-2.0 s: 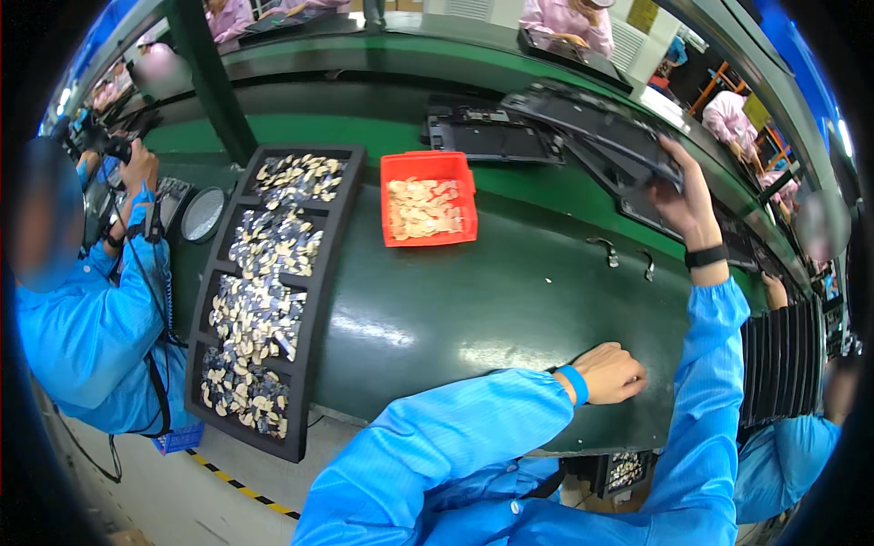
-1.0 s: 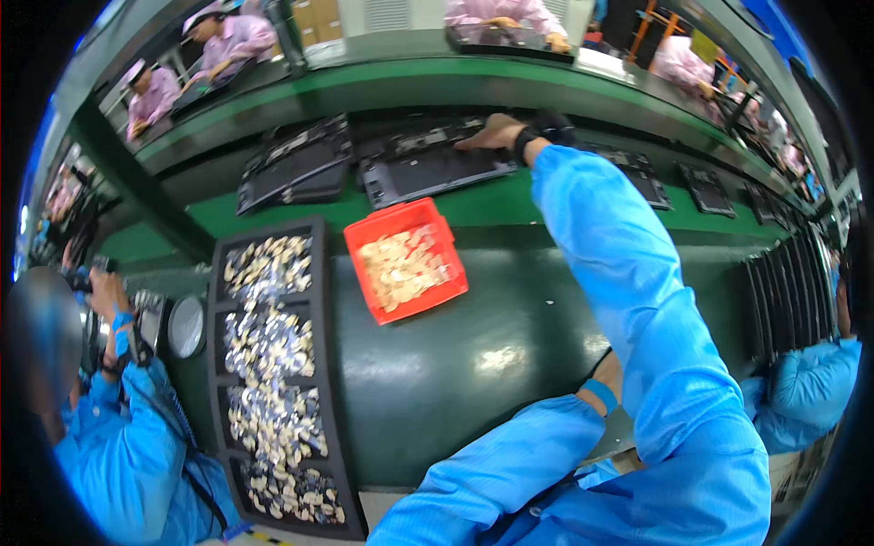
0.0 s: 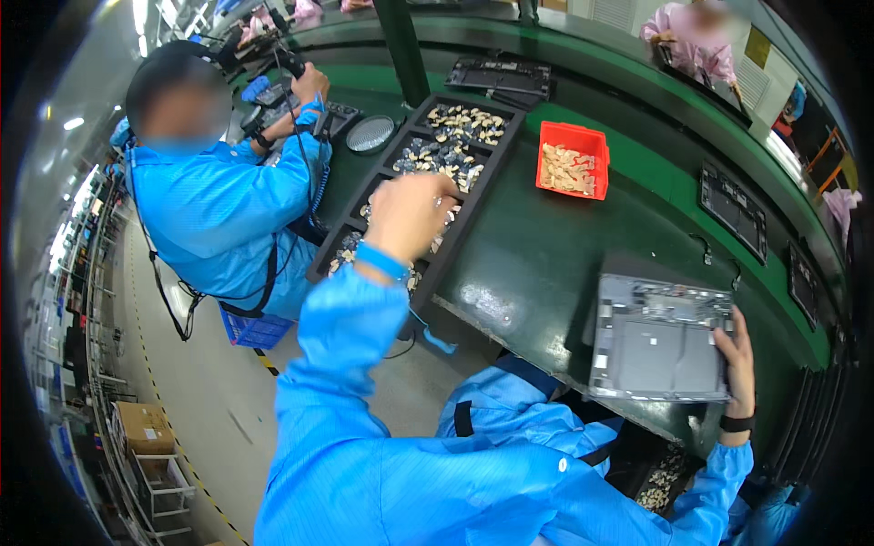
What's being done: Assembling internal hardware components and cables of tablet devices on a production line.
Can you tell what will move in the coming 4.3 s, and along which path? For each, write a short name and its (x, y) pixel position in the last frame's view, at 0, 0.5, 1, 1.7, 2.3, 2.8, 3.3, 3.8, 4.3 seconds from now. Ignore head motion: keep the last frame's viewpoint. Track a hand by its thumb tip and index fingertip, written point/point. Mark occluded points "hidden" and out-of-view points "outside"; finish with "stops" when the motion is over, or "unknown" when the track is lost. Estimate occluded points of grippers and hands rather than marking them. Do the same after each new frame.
open gray tablet chassis: (662, 339) (641, 338) stops
small black flex cable module: hidden hidden (434, 129) (642, 201) (640, 206) (644, 233) (644, 224) (644, 226) (638, 228)
left hand: (451, 203)/(449, 195) (425, 163)/(416, 155) (436, 134)/(429, 130) (639, 198)/(646, 196) (635, 203)/(641, 196) (637, 205)/(636, 195) (641, 208)/(638, 211) (640, 220)/(645, 210) (640, 220)/(642, 213)
right hand: (718, 333)/(726, 304) (723, 318)/(732, 290) (703, 264)/(702, 246) (643, 224)/(651, 200) (649, 223)/(651, 207) (650, 223)/(642, 213) (651, 226)/(646, 216) (637, 231)/(627, 221) (639, 236)/(628, 230)

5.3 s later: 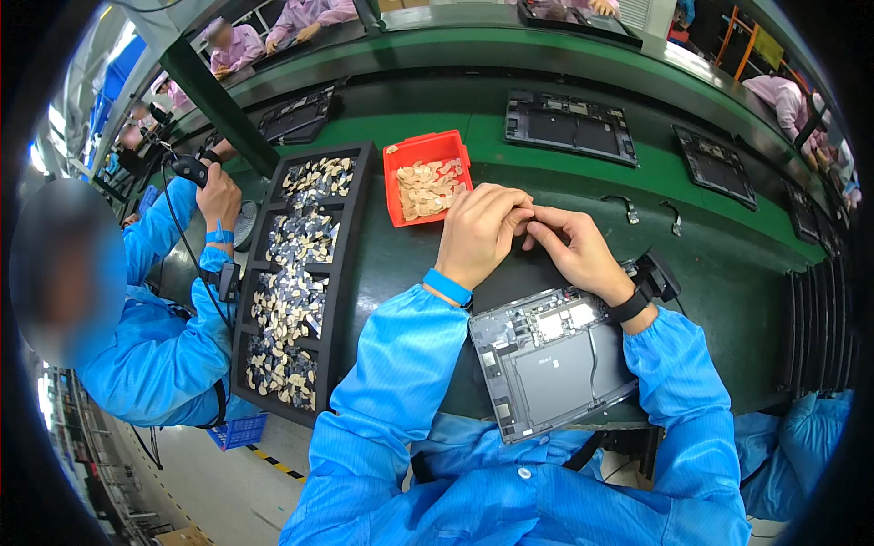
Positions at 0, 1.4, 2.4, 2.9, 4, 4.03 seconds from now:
small black flex cable module: (527, 218) (521, 204) (600, 211) (621, 306) stops
left hand: (523, 209)/(521, 204) (523, 211)/(515, 229) (549, 270)/(531, 267) (570, 316)/(574, 307) (565, 321)/(602, 313) (566, 323)/(602, 314)
right hand: (530, 228)/(517, 220) (535, 219)/(524, 204) (600, 210)/(588, 189) (607, 298)/(607, 299) (623, 294)/(624, 298) (624, 295)/(624, 299)

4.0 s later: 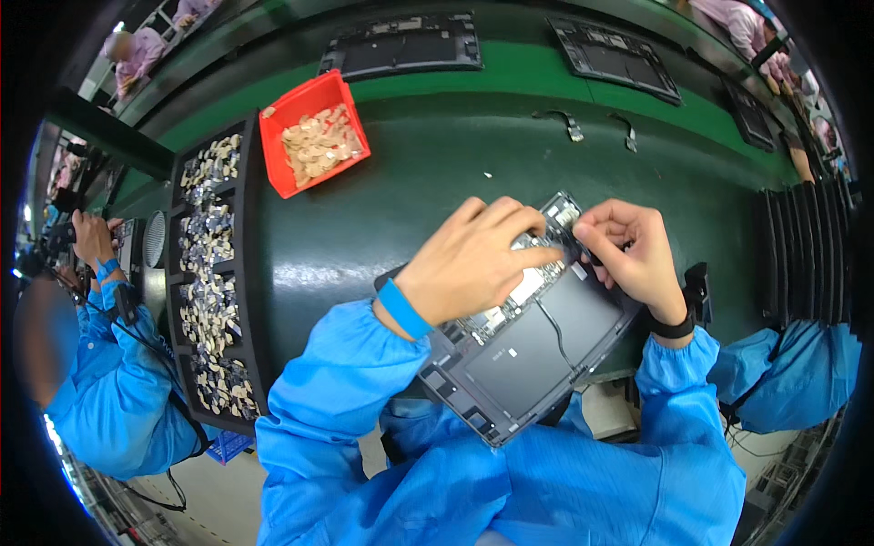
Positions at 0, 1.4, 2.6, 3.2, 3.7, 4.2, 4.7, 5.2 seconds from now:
open gray tablet chassis: (402, 45) (402, 45) (402, 45) (402, 45) (332, 63) (318, 48) (710, 164) (694, 209)
small black flex cable module: (580, 250) (568, 262) (568, 264) (577, 270) (566, 276) (558, 270) (547, 259) (566, 267)

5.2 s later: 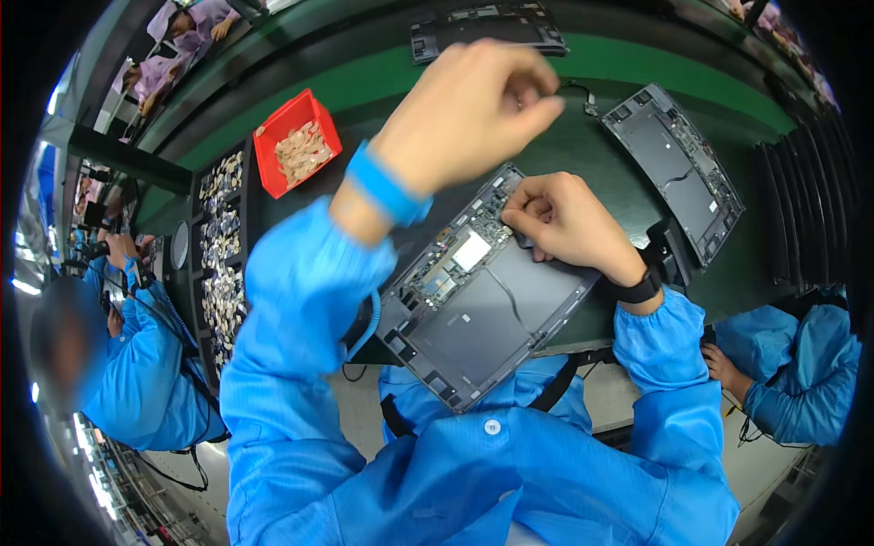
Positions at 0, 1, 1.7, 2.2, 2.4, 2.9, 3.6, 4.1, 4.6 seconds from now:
small black flex cable module: (520, 236) (519, 234) (531, 228) (528, 233) (526, 236) (524, 240) (547, 221) stops
left hand: (551, 110)/(540, 92) (485, 247)/(494, 227) (485, 234)/(493, 222) (478, 231)/(489, 219) (474, 227)/(489, 218) (467, 236)/(485, 226) (538, 242)/(541, 228) (540, 238)/(545, 223) (548, 245)/(546, 229)
right hand: (510, 217)/(515, 224) (507, 217)/(513, 217) (541, 203)/(548, 208) (524, 223)/(527, 220) (522, 229)/(525, 226) (522, 228)/(526, 226) (558, 145)/(557, 159) (553, 147)/(550, 161) (551, 156)/(548, 171)

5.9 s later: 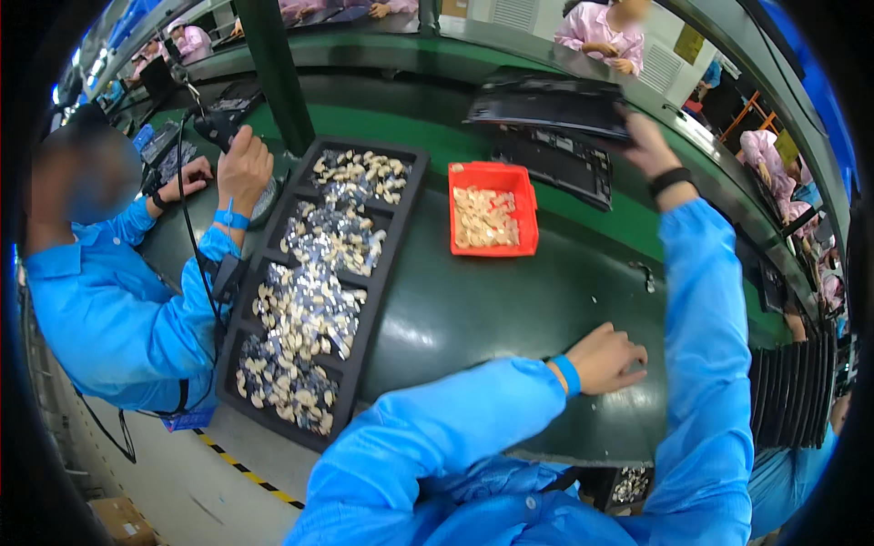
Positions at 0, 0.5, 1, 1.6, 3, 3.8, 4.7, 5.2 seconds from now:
open gray tablet chassis: (549, 106) (393, 102) stops
open gray tablet chassis: (553, 162) (540, 156) (538, 147) (665, 192) (579, 385) stops
small black flex cable module: hidden hidden hidden hidden (605, 305) (562, 262) (599, 316) (605, 323)
left hand: (639, 380)/(638, 367) (639, 376)/(635, 372) (549, 399)/(544, 361) (320, 240)/(305, 222) (602, 283)/(603, 275) (553, 261)/(551, 260) (594, 310)/(606, 303) (601, 320)/(610, 316)
right hand: (615, 104)/(606, 103) (577, 137)/(595, 144) (574, 149)/(585, 155) (721, 202)/(716, 195) (609, 304)/(603, 281) (598, 305)/(587, 288) (591, 322)/(583, 315) (600, 324)/(591, 321)

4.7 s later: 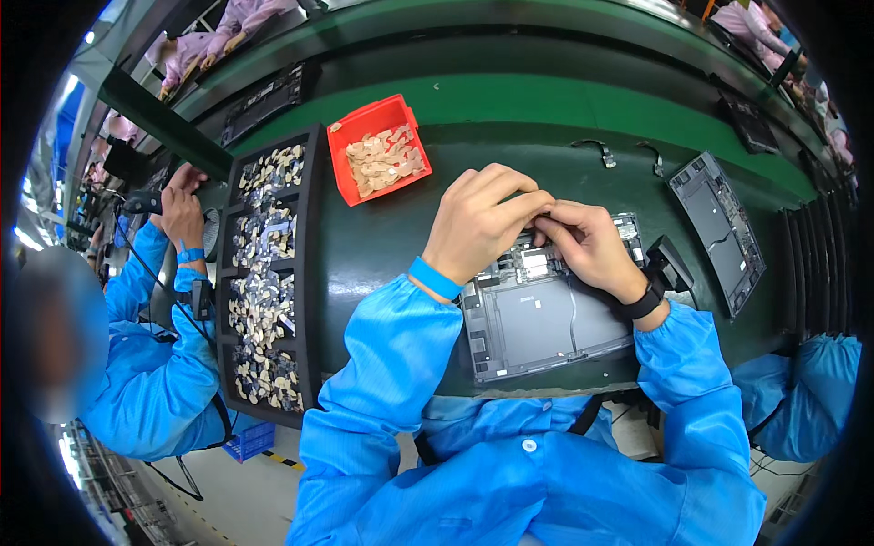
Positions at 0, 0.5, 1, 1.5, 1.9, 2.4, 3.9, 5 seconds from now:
small black flex cable module: (545, 216) (557, 221) (557, 170) (559, 192) (649, 280) (622, 287) stops
left hand: (533, 211)/(542, 198) (548, 220)/(554, 211) (402, 134)/(392, 112) (556, 223)/(543, 215) (562, 282)/(573, 261) (568, 295)/(579, 286) (562, 302)/(573, 294) (567, 296)/(580, 287)
right hand: (539, 226)/(528, 220) (557, 224)/(545, 224) (560, 199)/(545, 171) (561, 195)/(548, 193) (636, 272)/(635, 263) (613, 280)/(614, 277) (605, 285)/(607, 285) (605, 283)/(605, 285)

